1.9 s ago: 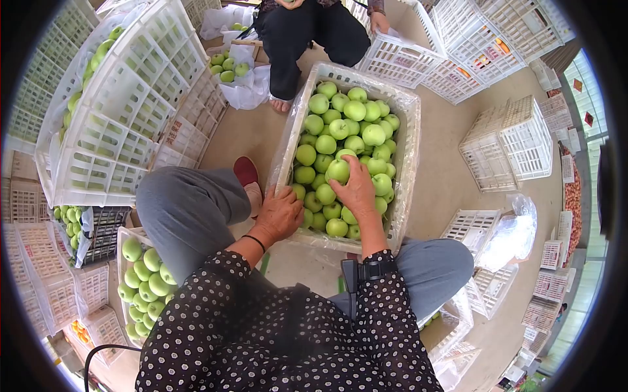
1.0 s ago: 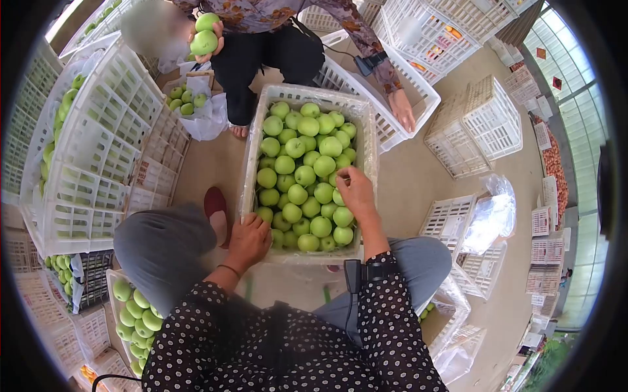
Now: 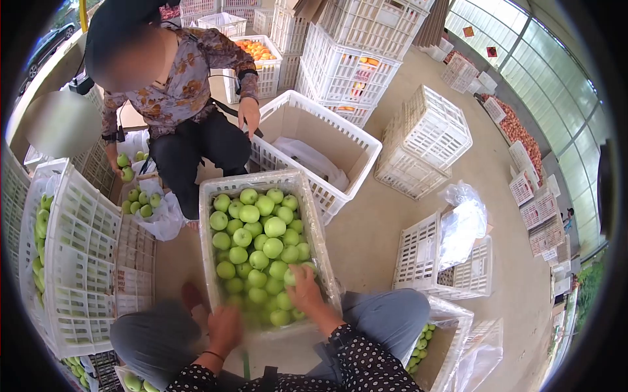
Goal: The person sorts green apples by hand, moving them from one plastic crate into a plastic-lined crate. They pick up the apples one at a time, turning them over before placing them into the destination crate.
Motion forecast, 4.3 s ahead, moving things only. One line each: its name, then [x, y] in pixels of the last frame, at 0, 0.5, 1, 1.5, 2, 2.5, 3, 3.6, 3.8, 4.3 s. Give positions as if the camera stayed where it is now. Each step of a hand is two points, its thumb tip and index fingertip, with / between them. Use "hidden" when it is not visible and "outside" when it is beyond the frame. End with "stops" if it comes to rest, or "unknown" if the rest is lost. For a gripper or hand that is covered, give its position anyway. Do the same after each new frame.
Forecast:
clear plastic liner bag: [463, 225] [463, 225] [463, 225] [463, 225] [463, 225] [463, 225] [463, 225] [466, 223] [472, 218] [332, 193]
pair of green apples: [298, 274] [341, 166] hidden hidden hidden hidden hidden hidden hidden hidden
right hand: [287, 287]/[292, 264] [336, 156]/[345, 147] [318, 183]/[317, 182] [329, 176]/[326, 172] [300, 288]/[293, 277] [432, 344]/[431, 341] [440, 306]/[439, 303] [470, 233]/[469, 226] [443, 189]/[437, 172] [327, 182]/[318, 173]

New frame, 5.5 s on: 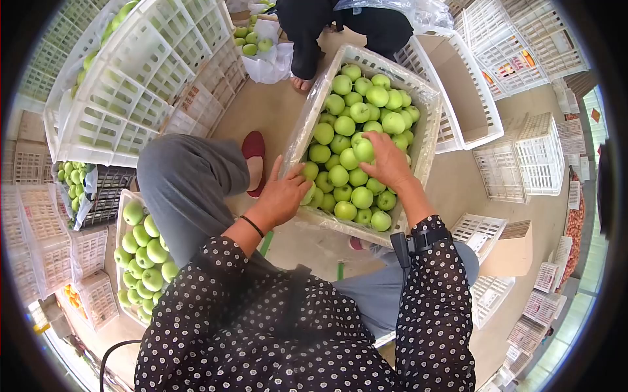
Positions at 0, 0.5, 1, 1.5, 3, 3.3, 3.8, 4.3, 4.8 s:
green apple: [365, 150] [324, 201] [329, 198] stops
green apple: [394, 123] [394, 123] [394, 123] [391, 123] [312, 165] stops
green apple: hidden hidden hidden hidden [377, 96] [377, 96] [377, 96] [376, 95] [337, 178]
left hand: [295, 194]/[307, 183] [303, 194]/[309, 186] [325, 211]/[327, 192] [324, 209]/[325, 192] [326, 209]/[326, 194] [326, 211]/[325, 195] [325, 206]/[328, 191] stops
right hand: [362, 165]/[366, 137] [326, 214]/[323, 186] [346, 179]/[349, 165] [384, 130]/[403, 119] [313, 174]/[313, 159] [321, 174]/[322, 151] [356, 144]/[357, 134] [368, 99]/[383, 89] [340, 193]/[333, 164]

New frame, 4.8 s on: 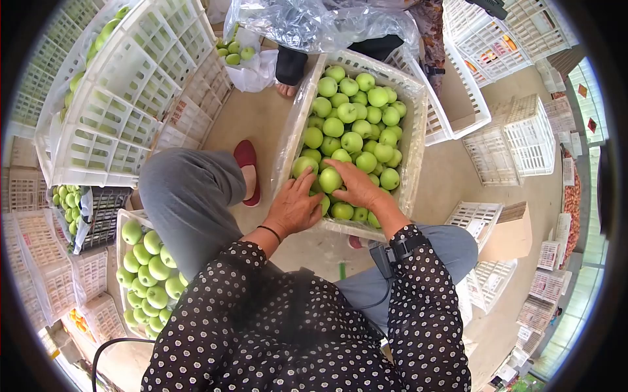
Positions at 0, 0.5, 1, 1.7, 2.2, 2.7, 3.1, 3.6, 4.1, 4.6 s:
green apple: hidden hidden hidden [357, 195] [369, 181] [390, 149] [397, 135] [397, 135] hidden hidden
left hand: [317, 209]/[321, 195] [310, 177]/[320, 160] [303, 181]/[318, 161] [325, 208]/[337, 179] [324, 207]/[337, 178] unknown
right hand: [334, 194]/[325, 166] [324, 194]/[332, 167] [326, 194]/[332, 170] [360, 206]/[360, 187] [366, 192]/[376, 170] [389, 148]/[396, 145] [368, 189]/[378, 175] [362, 202]/[376, 189] [375, 121]/[380, 115] [370, 106]/[382, 89]

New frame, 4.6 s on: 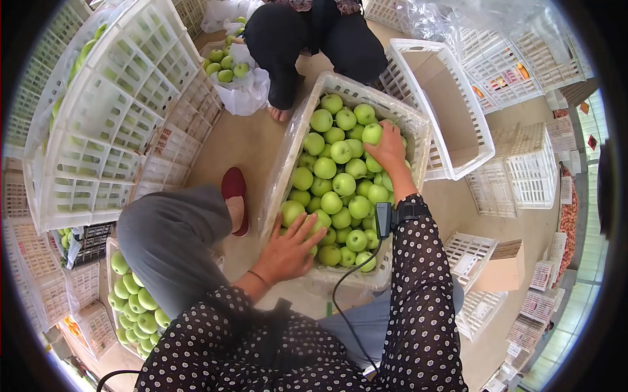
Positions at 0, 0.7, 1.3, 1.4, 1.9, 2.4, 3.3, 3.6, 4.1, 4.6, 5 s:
green apple: [373, 134] [331, 238] stops
green apple: hidden hidden hidden hidden hidden [94, 313] [120, 269] [278, 296] [352, 257] stops
left hand: [310, 255]/[324, 228] [309, 256]/[323, 226] [313, 257]/[325, 226] [314, 257]/[328, 229] [316, 256]/[332, 230] [221, 343]/[215, 338] [126, 281]/[117, 260] [275, 310]/[283, 286] [345, 267]/[363, 246] [345, 270]/[360, 253] [347, 281]/[361, 261]
right hand: [367, 143]/[382, 124] [331, 253]/[333, 225] [331, 241]/[340, 216] [336, 237]/[340, 216] [339, 239]/[335, 225] [347, 235]/[345, 221] [362, 225]/[344, 227] [359, 223]/[343, 227] [355, 224]/[343, 233] [360, 224]/[346, 232] [363, 260]/[362, 254]

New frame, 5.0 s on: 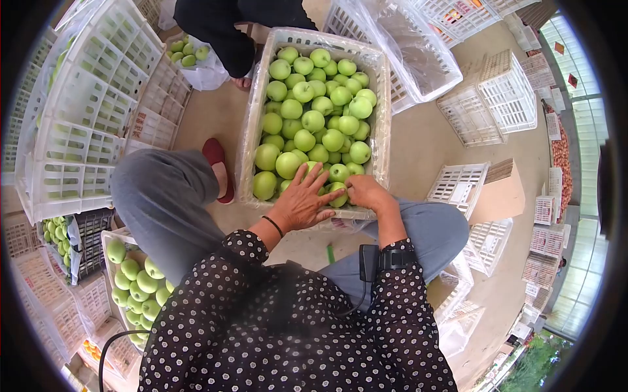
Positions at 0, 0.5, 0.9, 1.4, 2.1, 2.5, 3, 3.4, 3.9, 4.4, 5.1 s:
pair of green apples: hidden hidden hidden [341, 125] [369, 121] [361, 119] [360, 111] [426, 67] hidden hidden hidden
green apple: hidden hidden hidden hidden hidden hidden hidden [349, 82] [349, 82] [349, 82] [336, 69]
right hand: [349, 192]/[347, 188] [342, 189]/[340, 182] [344, 155]/[346, 142] [347, 135]/[340, 125] [365, 116]/[363, 112] [368, 121]/[366, 113] [367, 115]/[368, 99] [422, 57]/[424, 60] [396, 92]/[398, 92] [407, 51]/[406, 51] [334, 73]/[338, 49]

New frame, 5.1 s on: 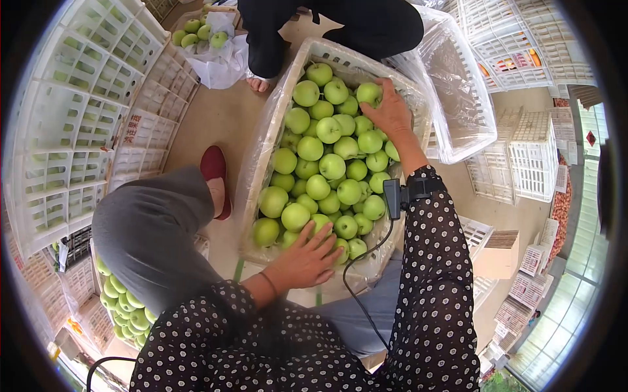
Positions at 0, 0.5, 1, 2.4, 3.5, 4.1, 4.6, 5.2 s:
green apple: [369, 94] [342, 213] [340, 211] [334, 212] hidden hidden hidden hidden
green apple: hidden hidden hidden hidden hidden [134, 294] [301, 340] [363, 234]
left hand: [332, 273]/[341, 248] [329, 273]/[338, 252] [341, 247]/[351, 223] [338, 245]/[350, 221] [90, 297]/[82, 283] [145, 302]/[126, 283] [302, 345]/[302, 344] [214, 318]/[215, 307]
right hand: [369, 110]/[382, 82] [347, 245]/[347, 217] [348, 243]/[348, 213] [348, 235]/[348, 216] [355, 221]/[354, 208] [387, 238]/[388, 223] [324, 352]/[302, 312] [361, 248]/[366, 224]

